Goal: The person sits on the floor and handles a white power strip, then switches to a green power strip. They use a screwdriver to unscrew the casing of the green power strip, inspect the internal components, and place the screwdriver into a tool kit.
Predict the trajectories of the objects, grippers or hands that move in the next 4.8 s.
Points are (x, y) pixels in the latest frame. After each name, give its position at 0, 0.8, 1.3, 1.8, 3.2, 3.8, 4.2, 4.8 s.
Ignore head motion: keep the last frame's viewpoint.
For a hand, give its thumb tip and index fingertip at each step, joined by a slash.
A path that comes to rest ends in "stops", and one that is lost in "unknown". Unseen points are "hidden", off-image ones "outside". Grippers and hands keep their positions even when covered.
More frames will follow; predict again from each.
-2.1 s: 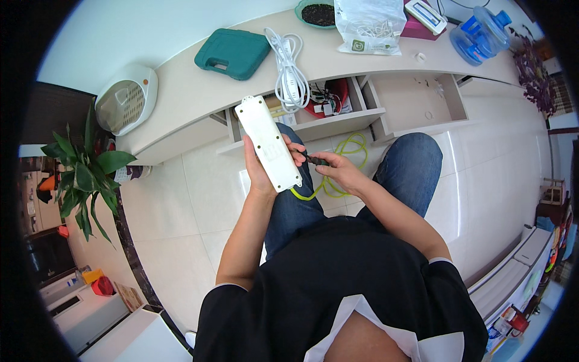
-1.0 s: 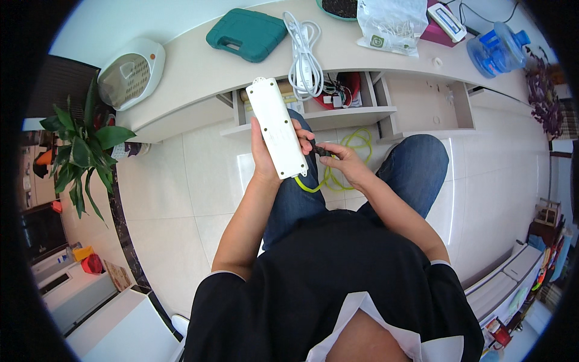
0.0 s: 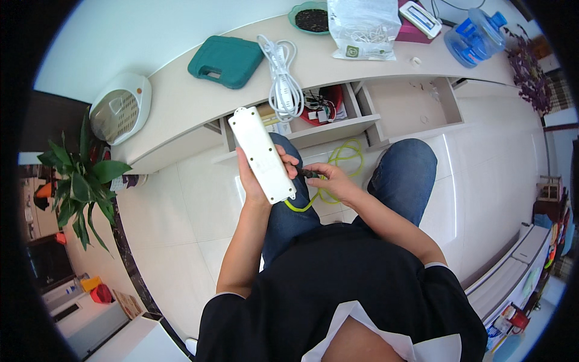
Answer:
green-handled screwdriver: (302, 172) (294, 159) (314, 165) (339, 193) (332, 193) (327, 192) (327, 194) (331, 194)
left hand: (232, 149)/(281, 152) (231, 149)/(281, 148) (230, 148)/(278, 144) (229, 147)/(278, 144) (231, 148)/(279, 144) (239, 148)/(284, 147) (242, 149)/(283, 152) (245, 148)/(285, 152)
right hand: (308, 184)/(302, 171) (302, 177)/(298, 162) (328, 178)/(320, 163) (346, 202)/(345, 189) (356, 207)/(339, 196) (348, 207)/(335, 196) (335, 203)/(331, 192) (335, 195)/(332, 192)

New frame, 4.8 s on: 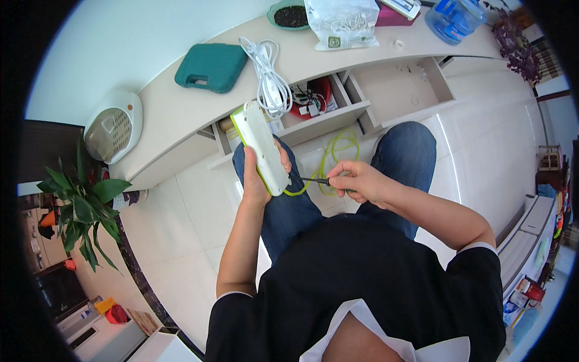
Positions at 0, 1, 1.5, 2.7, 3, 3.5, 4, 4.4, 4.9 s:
white and green power strip with lime cord: (261, 149) (207, 102) (194, 110) (161, 105) (155, 103) (148, 104) (147, 103) (150, 101) (139, 116)
green-handled screwdriver: (329, 182) (245, 82) (207, 85) (180, 98) (172, 95) (162, 93) (162, 92) (163, 90) (147, 103)
left hand: (239, 146)/(279, 146) (195, 95)/(214, 94) (195, 99)/(200, 103) (163, 104)/(167, 93) (158, 104)/(162, 87) (153, 112)/(156, 85) (152, 110)/(156, 85) (153, 107)/(158, 82) (140, 119)/(140, 101)
right hand: (333, 183)/(330, 180) (249, 91)/(249, 82) (212, 90)/(210, 82) (219, 91)/(211, 84) (223, 87)/(216, 79) (226, 89)/(215, 80) (229, 88)/(227, 78) (231, 83)/(231, 75) (211, 78)/(196, 73)

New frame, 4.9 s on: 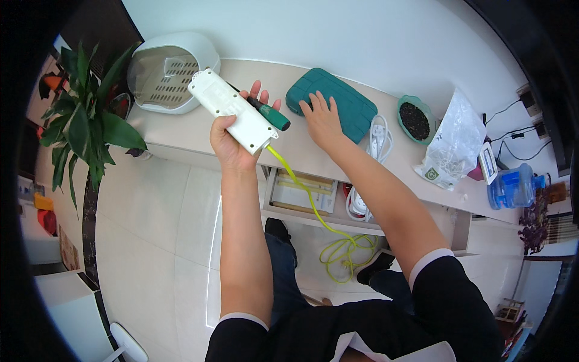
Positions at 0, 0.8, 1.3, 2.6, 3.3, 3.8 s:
white and green power strip with lime cord: (233, 110) (229, 112) (231, 112) (211, 115) (219, 113) (223, 114)
green-handled screwdriver: (256, 104) (252, 104) (253, 105) (233, 104) (242, 102) (245, 105)
teal plastic tool case: (332, 104) (337, 106) (337, 103) (315, 110) (314, 119) (309, 124)
left hand: (233, 118)/(246, 92) (225, 117)/(240, 92) (228, 117)/(243, 94) (207, 119)/(221, 94) (214, 116)/(228, 92) (219, 115)/(233, 95)
right hand: (313, 119)/(302, 101) (286, 113)/(287, 102) (311, 122)/(306, 108) (354, 68)/(353, 65) (372, 103)/(373, 99) (355, 111)/(355, 108)

